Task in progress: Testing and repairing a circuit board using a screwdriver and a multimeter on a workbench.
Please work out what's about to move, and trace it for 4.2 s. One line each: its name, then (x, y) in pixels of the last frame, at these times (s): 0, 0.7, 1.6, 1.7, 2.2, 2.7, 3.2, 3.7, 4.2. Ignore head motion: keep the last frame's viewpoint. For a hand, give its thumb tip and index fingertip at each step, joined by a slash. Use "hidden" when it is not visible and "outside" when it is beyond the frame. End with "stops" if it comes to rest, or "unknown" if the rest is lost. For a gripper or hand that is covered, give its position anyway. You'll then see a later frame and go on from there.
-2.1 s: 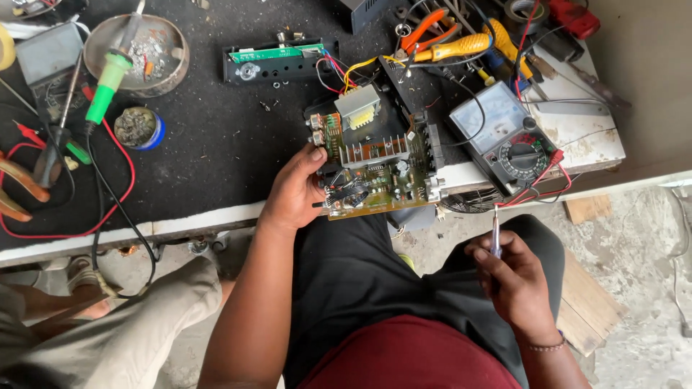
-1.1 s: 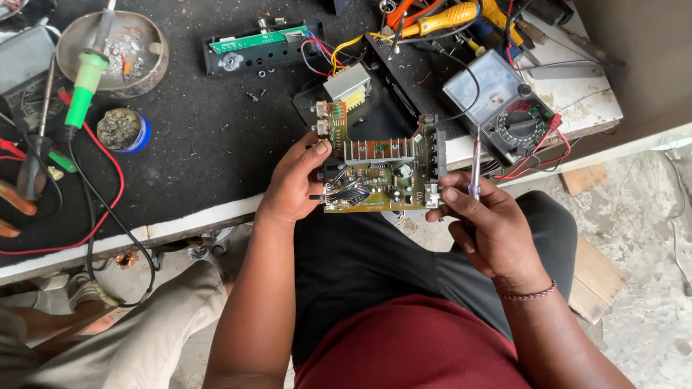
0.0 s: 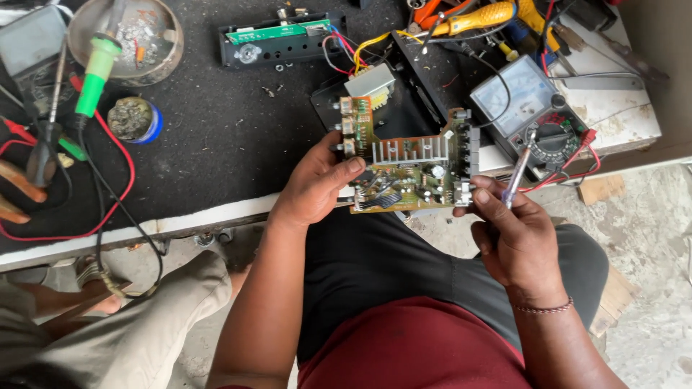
green and brown circuit board: (404, 168) (411, 165) (410, 158) (410, 156) (393, 140) (375, 146) (374, 145) (365, 136) (385, 146)
clear purple tester screwdriver: (518, 173) (526, 166) (530, 168) (529, 165) (529, 163) (526, 78) (471, 53) (538, 84) hidden
left hand: (363, 162)/(366, 139) (361, 163)/(371, 139) (360, 163)/(364, 143) (361, 164)/(365, 144) (342, 147)/(344, 125) (323, 146)/(331, 123) (318, 145)/(325, 138) (307, 144)/(312, 142) (333, 149)/(333, 144)
right hand: (480, 197)/(476, 182) (489, 189)/(483, 178) (488, 189)/(486, 172) (490, 188)/(487, 170) (506, 187)/(516, 158) (534, 97)/(534, 59) (488, 52)/(475, 43) (501, 111)/(504, 88) (451, 177)/(463, 137)

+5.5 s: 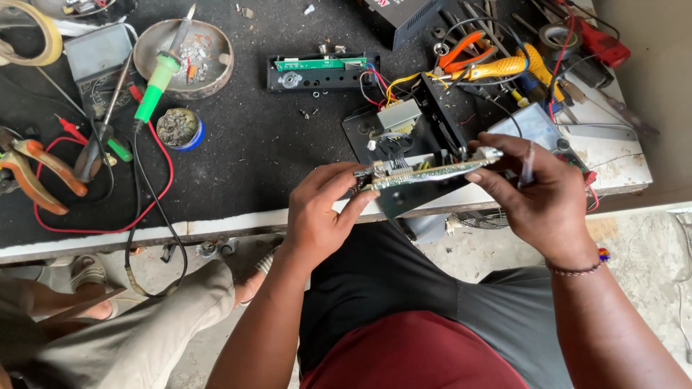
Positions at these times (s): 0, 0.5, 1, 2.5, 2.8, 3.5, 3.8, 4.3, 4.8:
green and brown circuit board: (424, 173) (417, 159) (415, 158) (403, 160) stops
clear purple tester screwdriver: (528, 166) (511, 150) (515, 151) (499, 57) (461, 57) (469, 56) stops
red multimeter probe with lead: hidden hidden hidden hidden hidden hidden hidden (559, 37) (618, 154)
black multimeter probe with lead: hidden hidden hidden hidden hidden hidden hidden outside (575, 183)
left hand: (373, 193)/(368, 175) (375, 183)/(375, 164) (375, 183)/(375, 164) (361, 170)/(347, 191) (363, 172)/(345, 193) (365, 169)/(353, 174) (357, 165)/(348, 169) (357, 165)/(351, 166) (349, 169)/(345, 161)
right hand: (473, 177)/(484, 142) (467, 164)/(480, 118) (469, 161)/(476, 126) (505, 68)/(501, 48) (477, 55)/(464, 48) (608, 89)/(612, 82) (550, 67)/(584, 56) (675, 11)/outside outside

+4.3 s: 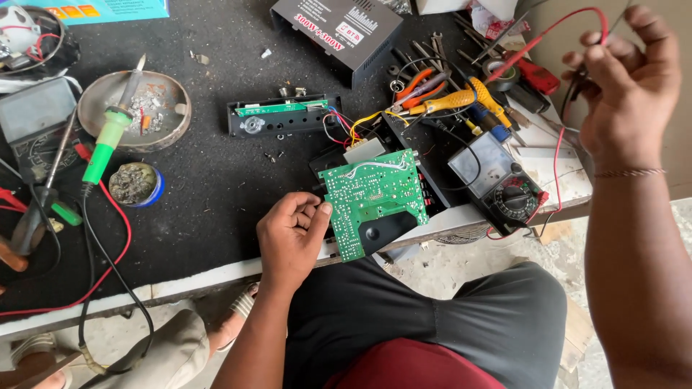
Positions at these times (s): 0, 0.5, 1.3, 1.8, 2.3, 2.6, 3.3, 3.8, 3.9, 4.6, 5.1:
red multimeter probe with lead: (500, 71) (563, 169) (488, 232) (404, 302) (413, 316) (458, 354) (582, 214) (564, 202) (560, 201) (557, 205) (547, 217)
black multimeter probe with lead: (500, 39) (530, 198) (445, 261) (350, 332) (322, 298) (376, 299) (387, 276) (378, 265) (380, 263) (368, 265) (368, 264)
left hand: (327, 206)/(320, 206) (319, 212)/(314, 203) (432, 358)/(417, 284) (396, 355)/(411, 322) (396, 357)/(417, 359) (444, 386)/(457, 387) (387, 353)/(404, 349) (389, 346)/(400, 335) (391, 345)/(401, 332) (387, 344)/(395, 333) (387, 344)/(395, 335)
right hand: (592, 48)/(629, 22) outside outside outside (453, 382)/(443, 345) (459, 368)/(437, 336) (556, 197)/(583, 198) (541, 193)/(563, 188) (541, 193)/(560, 187) (525, 205)/(555, 183) (514, 218)/(547, 192)

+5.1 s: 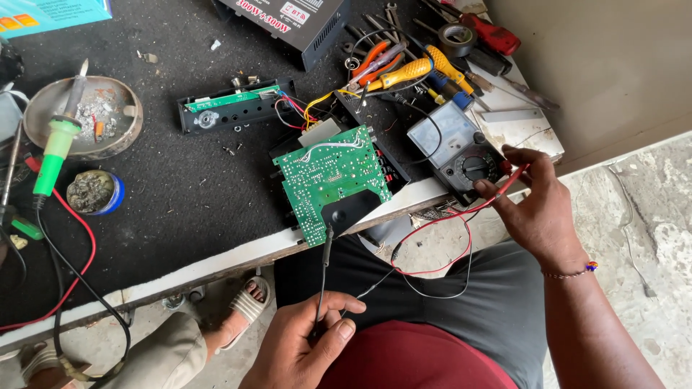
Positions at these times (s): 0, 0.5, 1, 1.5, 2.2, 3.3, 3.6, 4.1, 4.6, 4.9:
red multimeter probe with lead: (511, 182) (436, 299) (425, 343) (468, 327) (374, 210) (359, 202) stops
black multimeter probe with lead: (328, 247) (386, 282) (366, 317) (322, 286) (271, 210) (288, 209) stops
left hand: (349, 324)/(359, 315) (380, 348)/(405, 356) (377, 311)/(388, 278) (337, 267)/(340, 251) (300, 202)/(295, 189) (311, 201)/(310, 184) stops
right hand: (479, 187)/(510, 156) (409, 302)/(411, 281) (423, 356)/(394, 341) (440, 326)/(429, 282) (362, 217)/(361, 210) (360, 217)/(355, 199) (358, 215)/(352, 194) stops

